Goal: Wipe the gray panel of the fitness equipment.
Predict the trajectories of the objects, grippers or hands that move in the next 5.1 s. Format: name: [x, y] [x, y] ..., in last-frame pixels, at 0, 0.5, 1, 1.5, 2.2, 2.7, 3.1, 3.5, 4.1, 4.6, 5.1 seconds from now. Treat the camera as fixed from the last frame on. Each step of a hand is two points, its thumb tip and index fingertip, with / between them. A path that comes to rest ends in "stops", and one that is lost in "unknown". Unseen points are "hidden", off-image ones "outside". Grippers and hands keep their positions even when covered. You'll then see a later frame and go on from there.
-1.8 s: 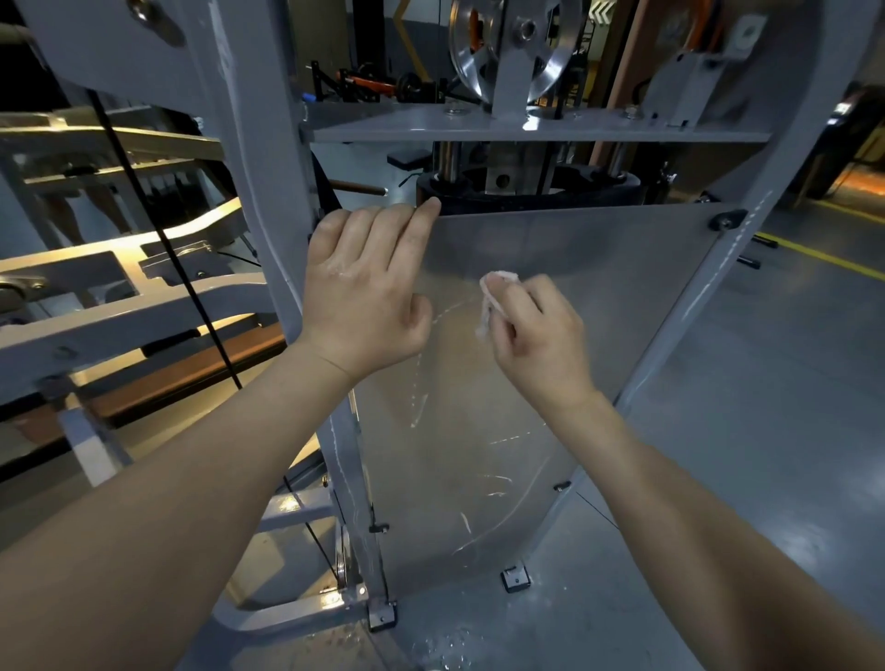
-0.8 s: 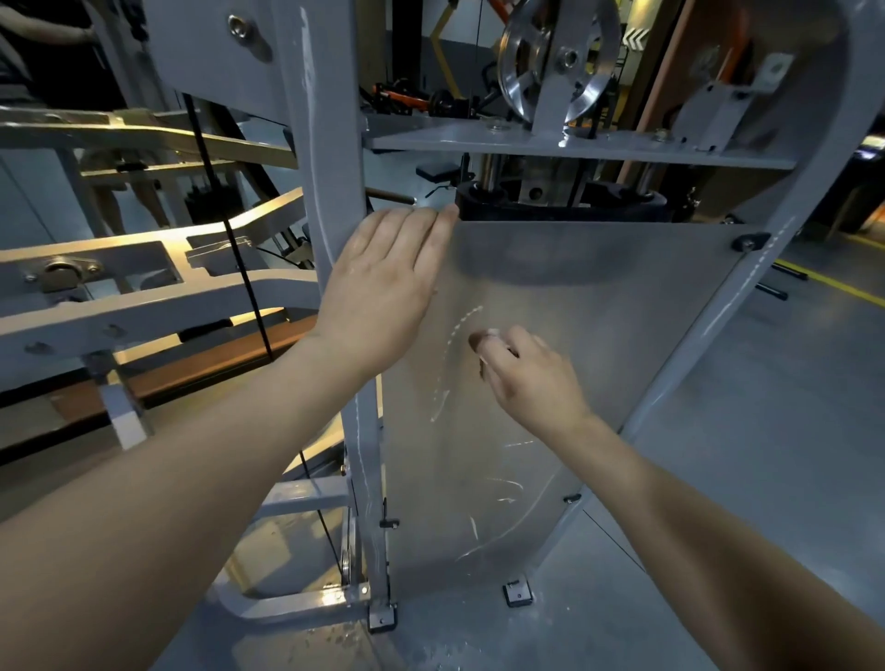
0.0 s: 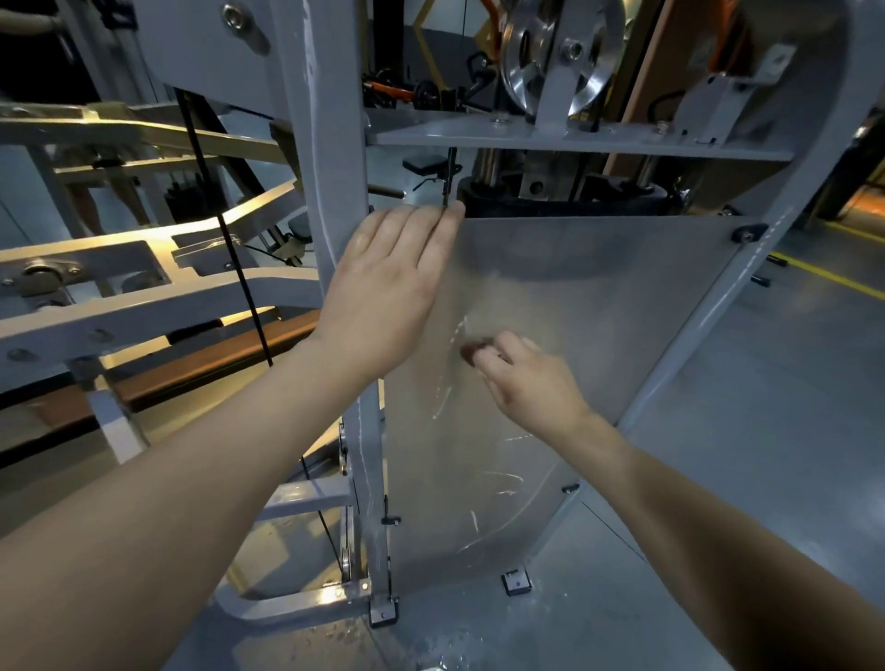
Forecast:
small white cleaning cloth: [483, 354] [479, 344] [483, 383] [515, 481] [445, 467] [452, 430] [512, 293] [478, 317] [495, 253] [496, 250] [478, 278]
left hand: [413, 276]/[440, 200] [404, 269]/[443, 193] [403, 282]/[442, 200] [490, 491]/[494, 479] [440, 466]/[453, 455] [449, 408]/[441, 403] [403, 346]/[416, 334] [388, 290]/[417, 214] [392, 277]/[423, 210] stops
right hand: [495, 378]/[484, 364] [481, 358]/[471, 347] [490, 376]/[480, 363] [528, 480]/[519, 477] [474, 449]/[461, 451] [448, 430]/[460, 427] [517, 298]/[524, 267] [479, 323]/[475, 312] [503, 259]/[499, 232] [503, 257]/[498, 231] [488, 286]/[485, 267]

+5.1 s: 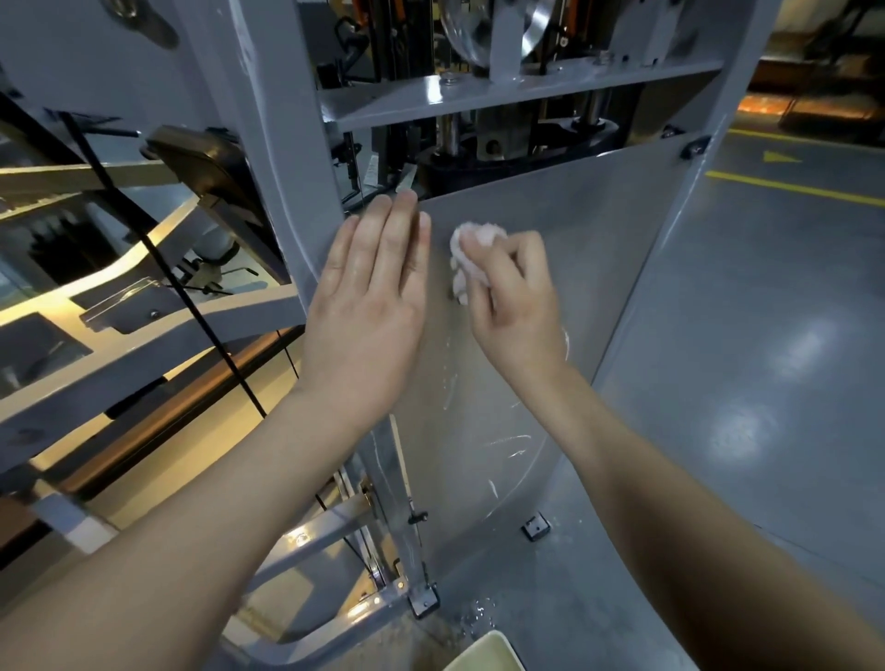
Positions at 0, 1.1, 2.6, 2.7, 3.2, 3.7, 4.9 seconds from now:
small white cleaning cloth: [470, 255] [461, 315] [467, 357] [468, 342] [464, 306] [446, 364] [461, 323]
left hand: [389, 282]/[406, 199] [394, 412]/[395, 367] [400, 366]/[303, 324] [401, 366]/[301, 327] stops
right hand: [484, 261]/[474, 241] [471, 328]/[456, 309] [478, 368]/[461, 346] [481, 353]/[462, 334] [476, 320]/[461, 297] [457, 371]/[439, 356] [468, 335]/[459, 315]

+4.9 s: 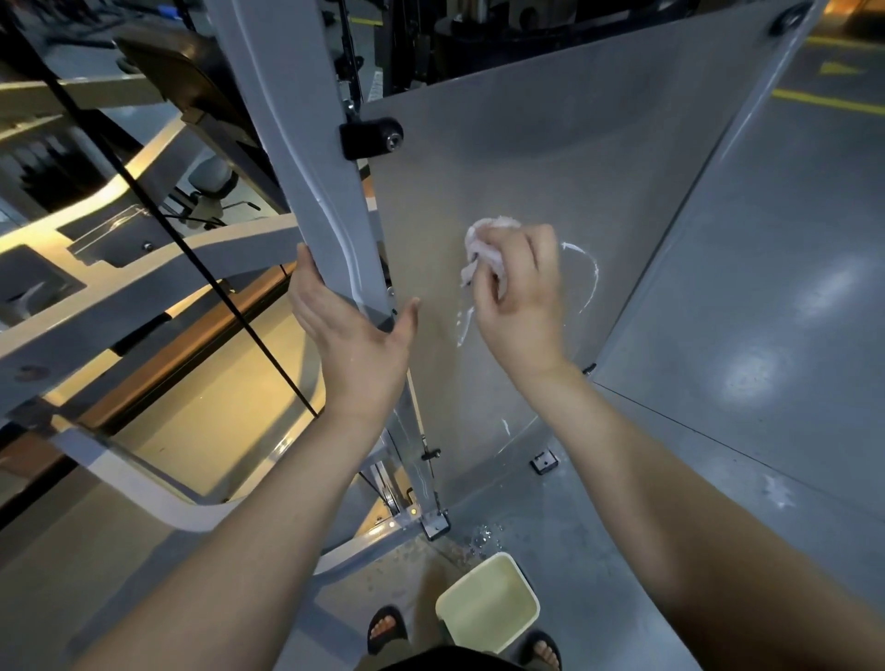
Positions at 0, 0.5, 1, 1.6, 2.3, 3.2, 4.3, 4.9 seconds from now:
small white cleaning cloth: [484, 249] [449, 296] [469, 272] [487, 260] [479, 315] [469, 367] [465, 337] [510, 435]
left hand: [414, 300]/[308, 256] [414, 301]/[305, 256] [416, 301]/[308, 253] [418, 300]/[319, 242] [418, 302]/[318, 245] [415, 304]/[309, 258] [414, 301]/[310, 249] [444, 418]/[451, 418]
right hand: [492, 263]/[482, 240] [468, 307]/[445, 290] [485, 286]/[464, 267] [496, 282]/[483, 256] [483, 324]/[473, 305] [469, 371]/[459, 367] [467, 349]/[460, 347] [523, 416]/[529, 416]

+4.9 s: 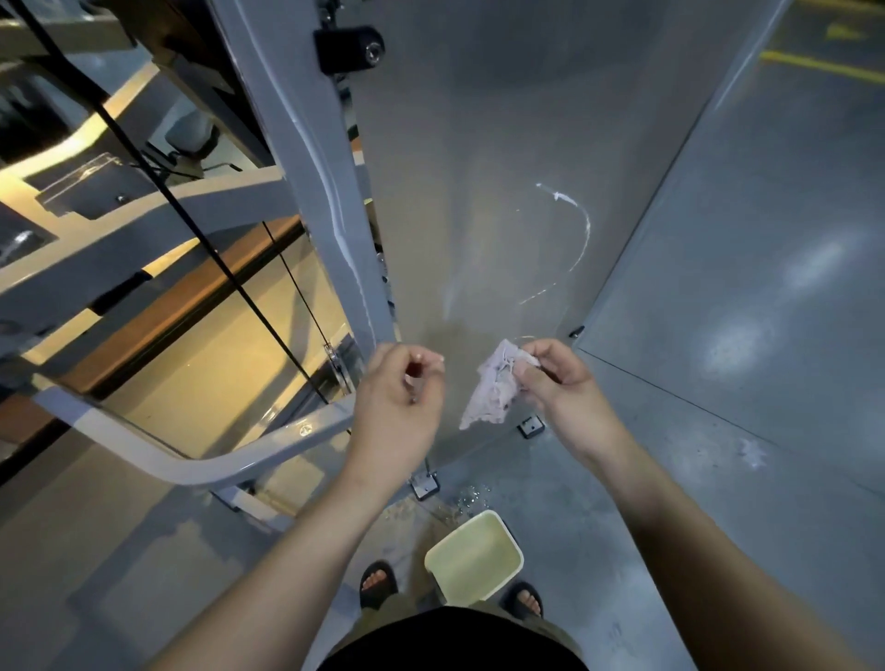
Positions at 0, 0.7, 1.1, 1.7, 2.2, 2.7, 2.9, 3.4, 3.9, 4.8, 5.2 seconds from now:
small white cleaning cloth: [495, 383] [510, 407] [509, 402] [506, 409] [492, 386] [486, 341] [488, 279] [462, 293] [496, 288] [483, 294] [456, 318]
left hand: [430, 365]/[437, 364] [503, 393]/[497, 421] [471, 359]/[441, 400] [497, 382]/[490, 408] [490, 343]/[494, 382] [452, 330]/[445, 351] [443, 347]/[427, 297] [445, 358]/[399, 288] [440, 348]/[449, 314] [412, 322]/[437, 264] [411, 326]/[441, 271]
right hand: [509, 365]/[515, 364] [527, 372]/[532, 386] [537, 387]/[548, 391] [519, 375]/[521, 378] [478, 377]/[478, 347] [487, 340]/[481, 352] [495, 279]/[497, 260] [471, 289]/[462, 290] [509, 281]/[511, 281] [492, 302]/[489, 288] [454, 334]/[466, 307]

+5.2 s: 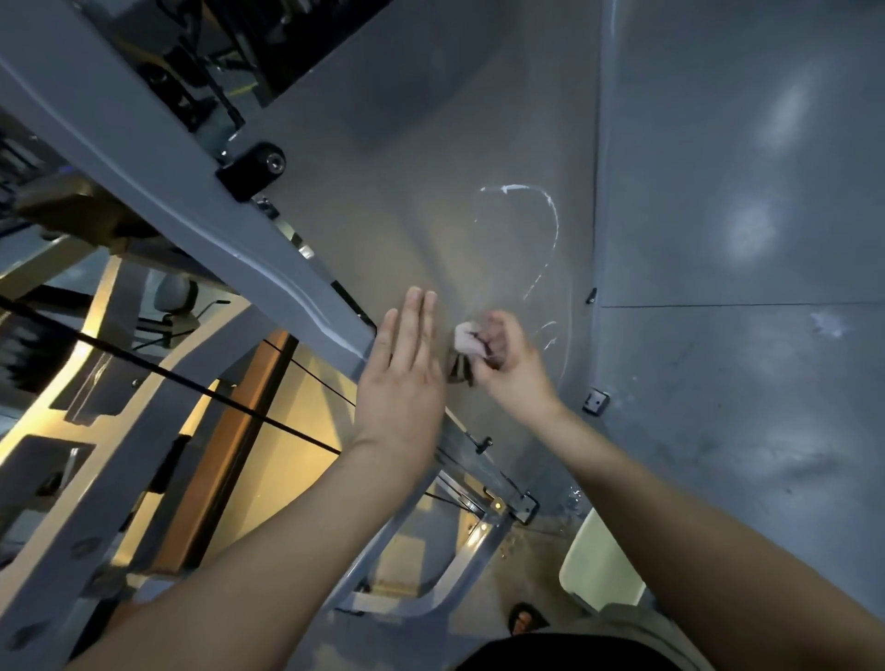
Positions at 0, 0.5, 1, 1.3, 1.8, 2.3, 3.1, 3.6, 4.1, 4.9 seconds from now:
small white cleaning cloth: [470, 343] [474, 318] [471, 326] [453, 339] [474, 334] [465, 341] [460, 305] [470, 276] [483, 242] [481, 242]
left hand: [432, 374]/[434, 311] [434, 371]/[430, 314] [421, 353]/[434, 288] [426, 344]/[434, 270] [412, 342]/[433, 265] [415, 340]/[424, 266] [425, 332]/[424, 269] [433, 167]/[428, 68] [446, 168]/outside [429, 165]/outside
right hand: [476, 358]/[475, 329] [474, 334]/[485, 328] [474, 322]/[472, 308] [450, 330]/[457, 341] [487, 319]/[490, 326] [476, 333]/[475, 337] [458, 309]/[459, 289] [469, 268]/[472, 258] [481, 240]/[482, 237] [481, 224]/[467, 229]

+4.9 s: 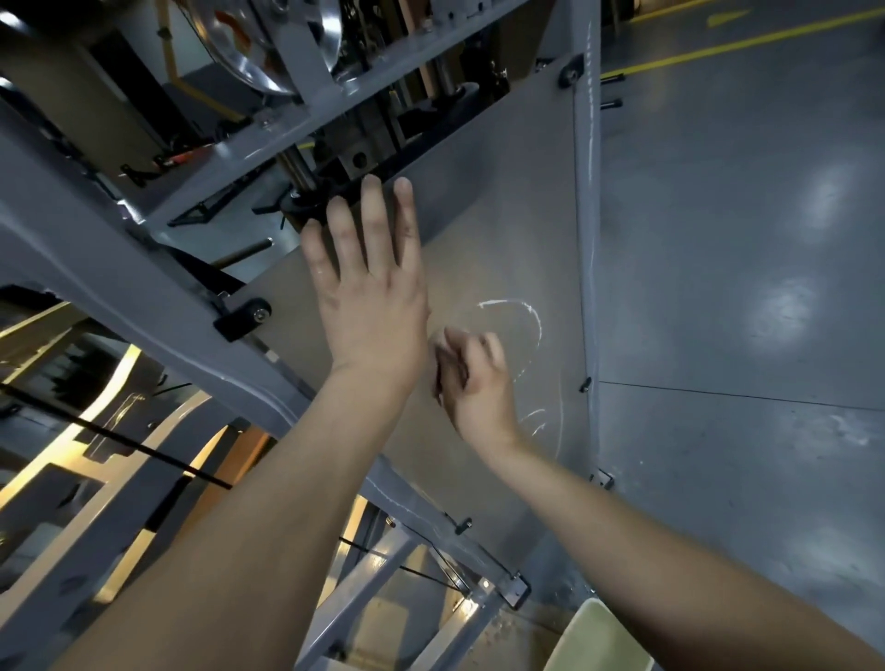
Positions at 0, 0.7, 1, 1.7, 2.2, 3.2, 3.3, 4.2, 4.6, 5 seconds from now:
small white cleaning cloth: [448, 358] [470, 313] [477, 337] [483, 330] [487, 309] [508, 319] [491, 318] [502, 285] [517, 292] [520, 293]
right hand: [446, 345]/[438, 343] [476, 310]/[474, 295] [480, 335]/[477, 329] [487, 337]/[479, 323] [492, 308]/[482, 308] [510, 321]/[503, 320] [494, 325]/[485, 322] [510, 289]/[508, 300] [527, 286]/[529, 299] [531, 293]/[534, 303]

